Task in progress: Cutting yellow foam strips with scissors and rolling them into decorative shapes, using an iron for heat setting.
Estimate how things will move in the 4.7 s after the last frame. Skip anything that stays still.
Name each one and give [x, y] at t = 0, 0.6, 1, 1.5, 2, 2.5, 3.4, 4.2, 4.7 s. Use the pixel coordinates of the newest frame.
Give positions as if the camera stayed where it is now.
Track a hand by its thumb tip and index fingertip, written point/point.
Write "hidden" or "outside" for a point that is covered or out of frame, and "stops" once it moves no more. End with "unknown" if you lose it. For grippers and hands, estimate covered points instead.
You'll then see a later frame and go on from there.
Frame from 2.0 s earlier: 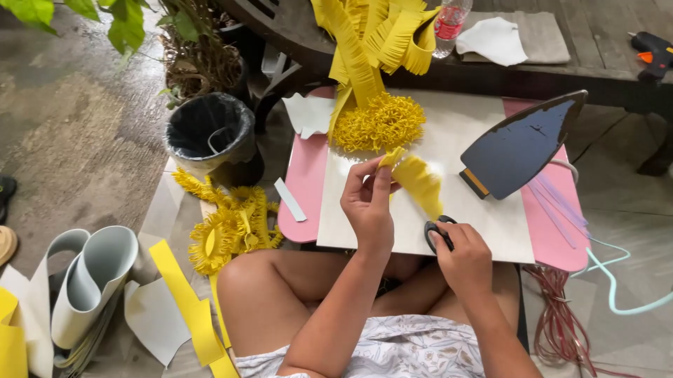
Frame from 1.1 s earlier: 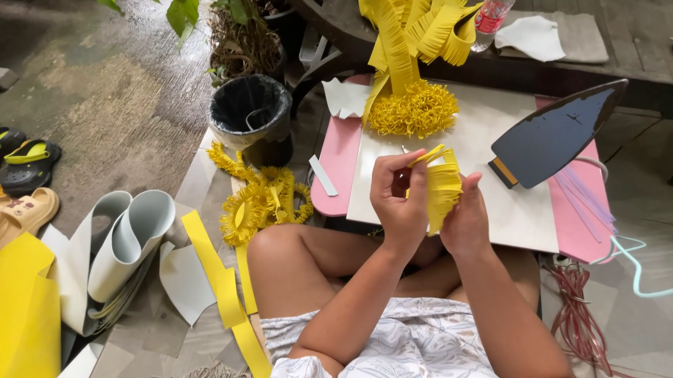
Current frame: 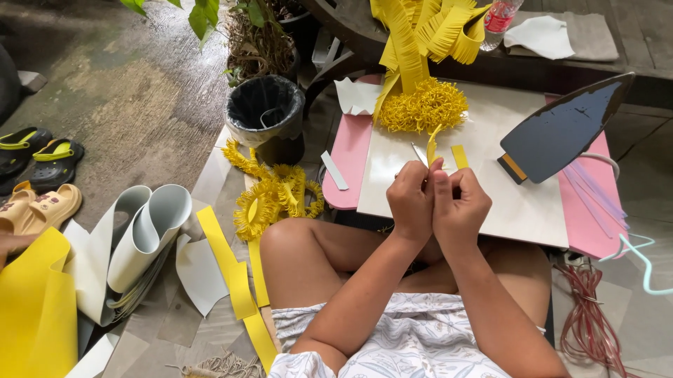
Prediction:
fringed yellow foam strip: [432, 153] [422, 158] [426, 154] [430, 168] [433, 162] [435, 166] [424, 168] [441, 168] [480, 176]
left hand: [442, 164]/[430, 187] [408, 159]/[410, 182] [430, 165]/[422, 188] [418, 166]/[416, 187] [431, 175]/[421, 191] [436, 178]/[427, 193] [416, 177]/[411, 193] [435, 181]/[425, 193] [460, 166]/[456, 182]
right hand: [439, 169]/[444, 196] [502, 168]/[445, 162] [430, 175]/[440, 201] [478, 159]/[448, 187] [438, 170]/[444, 192] [455, 168]/[441, 199] [418, 183]/[433, 191] [453, 182]/[446, 204] [536, 181]/[493, 200]

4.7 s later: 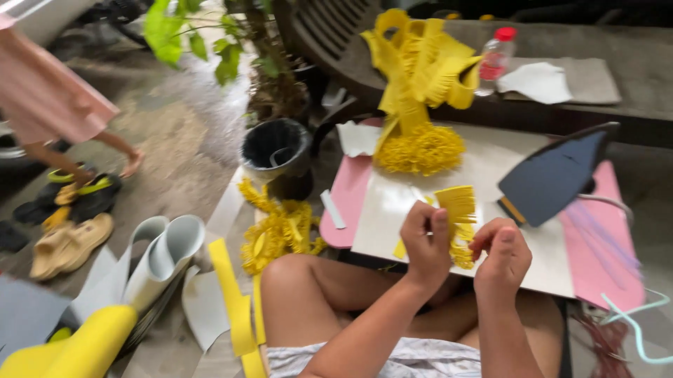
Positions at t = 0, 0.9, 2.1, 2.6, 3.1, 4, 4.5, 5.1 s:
fringed yellow foam strip: [460, 220] [479, 219] [447, 207] [452, 211] [473, 238] [456, 217] [453, 223] [459, 215]
left hand: [438, 210]/[439, 225] [472, 212]/[456, 237] [431, 218]/[439, 229] [466, 228]/[447, 243] [470, 224]/[453, 245] [465, 225]/[449, 241] [450, 217]/[438, 236] [463, 218]/[461, 235]
right hand: [515, 227]/[477, 243] [497, 212]/[482, 237] [446, 222]/[465, 240] [469, 225]/[468, 255] [504, 217]/[486, 249] [485, 223]/[478, 256] [522, 237]/[477, 231] [488, 215]/[479, 248]

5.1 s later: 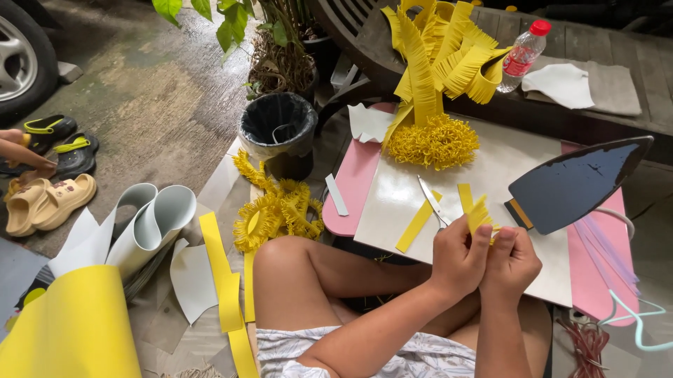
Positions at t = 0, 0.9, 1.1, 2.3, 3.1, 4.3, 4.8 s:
fringed yellow foam strip: [481, 218] [476, 223] [494, 236] [476, 223] [477, 225] [481, 232] [352, 234]
left hand: [488, 224]/[481, 240] [494, 224]/[494, 245] [458, 211]/[494, 244] [454, 213]/[481, 233] [469, 225]/[471, 240] [475, 245]/[464, 257] [345, 237]/[346, 251]
right hand: [512, 222]/[495, 254] [514, 230]/[499, 259] [519, 227]/[502, 254] [487, 231]/[484, 266] [531, 233]/[492, 241] [492, 243]/[482, 265] unknown

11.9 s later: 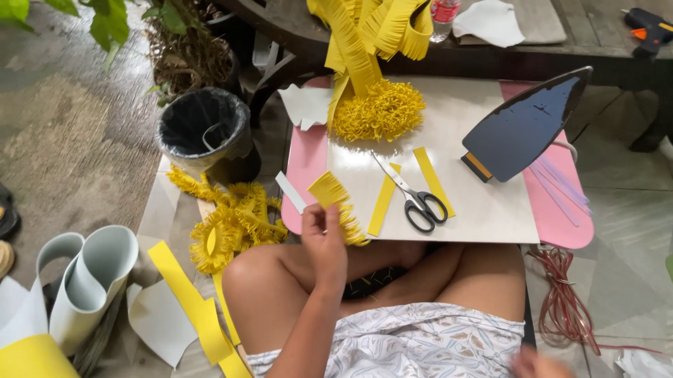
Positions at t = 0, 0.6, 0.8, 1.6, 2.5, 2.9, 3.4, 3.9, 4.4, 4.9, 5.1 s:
fringed yellow foam strip: [336, 202] [401, 179] [407, 175] [466, 187] [510, 175] [505, 172] [500, 172] stops
black-handled scissors: [409, 194] [415, 206] [417, 206] [567, 238] [545, 202] [543, 198] [542, 197] [534, 201] [541, 201] [536, 201] [534, 200]
left hand: [333, 206]/[332, 211] [398, 185]/[395, 182] [401, 180]/[403, 180] [457, 185]/[450, 184] [499, 178]/[487, 181] [500, 176]/[495, 177] [496, 219]/[494, 222] [279, 290]/[280, 290] [231, 319]/[231, 324] [250, 304]/[249, 307] [260, 303]/[259, 306]
right hand: [508, 329]/[513, 342] [426, 204]/[433, 189] [416, 209]/[426, 194] [579, 259]/[572, 237] [561, 217]/[550, 202] [563, 209]/[550, 201] [563, 211]/[555, 202] [556, 215]/[554, 210] [563, 215]/[560, 208] [555, 219]/[555, 209] [554, 216]/[551, 209]

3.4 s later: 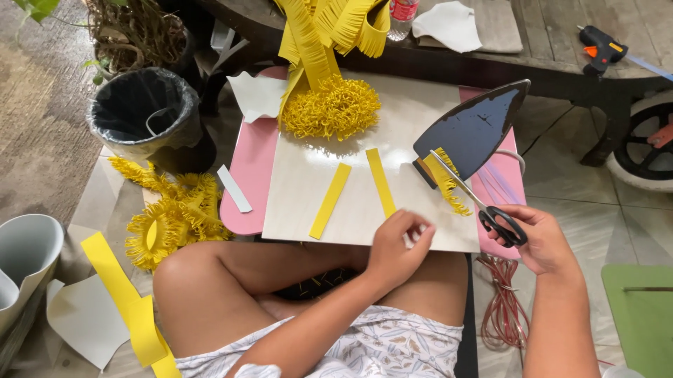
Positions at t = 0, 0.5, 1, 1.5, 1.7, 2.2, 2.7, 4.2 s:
black-handled scissors: [482, 206] [474, 210] [481, 210] [476, 209] [474, 209] [477, 210] [470, 207] [467, 203]
left hand: [427, 228]/[425, 231] [208, 292]/[209, 292] [157, 322]/[157, 327] [178, 305]/[178, 309] [190, 305]/[190, 308] [196, 303]/[195, 306] [196, 302]/[195, 306] [193, 308]/[194, 311]
right hand: [499, 221]/[494, 211] [493, 225]/[492, 220] [500, 225]/[498, 217] [492, 228]/[494, 218] [491, 226]/[489, 218] [493, 225]/[492, 216] [481, 227]/[481, 220] [494, 224]/[481, 228]

